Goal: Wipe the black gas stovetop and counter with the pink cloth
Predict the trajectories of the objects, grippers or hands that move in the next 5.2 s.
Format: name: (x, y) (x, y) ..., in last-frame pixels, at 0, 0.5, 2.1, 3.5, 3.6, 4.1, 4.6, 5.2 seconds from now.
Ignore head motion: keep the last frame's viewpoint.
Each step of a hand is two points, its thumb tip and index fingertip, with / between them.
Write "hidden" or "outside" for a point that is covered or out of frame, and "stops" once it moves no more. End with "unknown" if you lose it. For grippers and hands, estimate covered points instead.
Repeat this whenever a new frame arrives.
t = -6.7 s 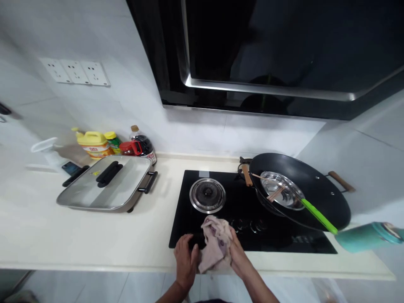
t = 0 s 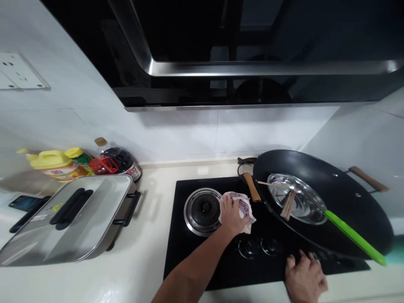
pink cloth: (239, 211) (210, 253) (210, 184) (184, 240) (178, 234) (175, 279) (193, 267) (227, 262)
left hand: (251, 221)/(240, 200) (221, 266)/(217, 237) (222, 189)/(217, 177) (189, 255)/(190, 232) (185, 244)/(185, 223) (179, 302)/(182, 267) (199, 295)/(204, 265) (177, 273)/(175, 257)
right hand: (292, 257)/(298, 250) (294, 257)/(300, 252) (291, 256)/(298, 251) (293, 258)/(300, 252) (293, 258)/(301, 252) (288, 268)/(295, 260) outside/(177, 276) (232, 289)/(230, 266)

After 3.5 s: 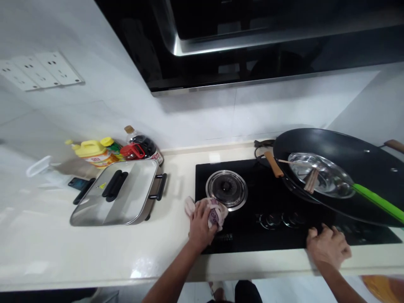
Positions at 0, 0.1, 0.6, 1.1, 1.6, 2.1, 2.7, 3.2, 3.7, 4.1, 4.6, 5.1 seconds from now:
pink cloth: (207, 212) (202, 208) (203, 242) (218, 233) (248, 230) (310, 222) (281, 194) (277, 203) (266, 191) (238, 222) (311, 247) (313, 234)
left hand: (213, 224)/(212, 206) (209, 216)/(207, 199) (208, 259)/(208, 233) (225, 255)/(227, 232) (204, 237)/(201, 226) stops
right hand: (313, 229)/(320, 224) (313, 229)/(321, 224) (308, 236)/(315, 230) (206, 258)/(205, 238) (254, 250)/(251, 234) (315, 219)/(314, 213) (283, 202)/(278, 193) (286, 224)/(278, 218) (265, 197)/(258, 188) (236, 244)/(232, 228) (297, 247)/(295, 253) (312, 229)/(316, 217)

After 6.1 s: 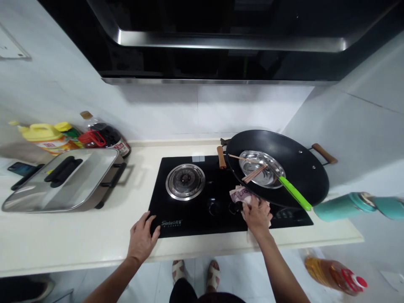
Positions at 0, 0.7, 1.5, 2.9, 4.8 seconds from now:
pink cloth: (246, 202) (233, 196) (233, 197) (206, 229) (269, 219)
right hand: (245, 203)/(252, 196) (224, 198)/(223, 200) (227, 208)/(224, 199) (203, 250)/(204, 231) (258, 221)/(267, 212)

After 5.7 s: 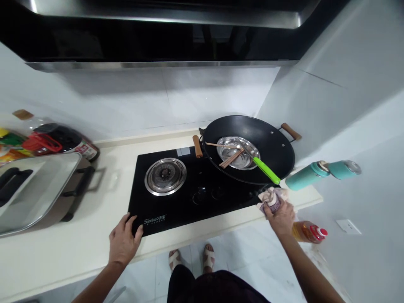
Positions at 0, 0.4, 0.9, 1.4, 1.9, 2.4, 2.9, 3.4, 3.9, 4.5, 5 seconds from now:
pink cloth: (272, 201) (201, 226) (163, 225) (173, 221) (173, 221) (173, 221) (181, 213) (191, 178) (193, 188) (152, 227) (158, 224)
left hand: (139, 224)/(136, 216) (139, 226)/(136, 217) (139, 228)/(136, 218) (140, 227)/(136, 218) (139, 228)/(136, 218) (139, 228)/(135, 218) (182, 219)/(181, 200) (194, 172)/(194, 161) (200, 186)/(204, 176) (153, 222)/(152, 212) (167, 214)/(164, 201)
right hand: (264, 205)/(277, 197) (191, 249)/(190, 228) (173, 221)/(172, 206) (209, 216)/(210, 204) (205, 227)/(198, 222) (240, 200)/(243, 195) (238, 200)/(241, 196) (238, 199)/(241, 195) (238, 199)/(242, 195) (239, 201)/(243, 197) (240, 202)/(245, 199)

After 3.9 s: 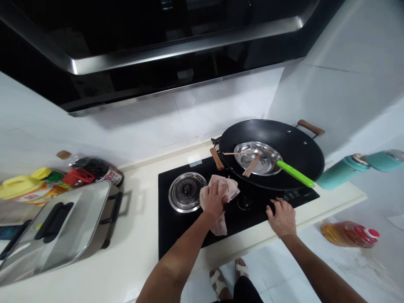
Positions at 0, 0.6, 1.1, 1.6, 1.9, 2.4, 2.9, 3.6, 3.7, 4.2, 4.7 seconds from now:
pink cloth: (218, 200) (186, 247) (191, 242) (179, 257) (167, 249) (166, 190) (192, 166) (213, 191) (212, 197) (177, 233) (147, 262)
left hand: (225, 197)/(227, 187) (185, 241)/(183, 230) (197, 231)/(193, 218) (182, 253)/(179, 239) (163, 235)/(158, 227) (166, 181)/(160, 177) (201, 164)/(197, 159) (220, 194)/(218, 183) (220, 200)/(217, 189) (184, 234)/(180, 221) (154, 256)/(150, 248)

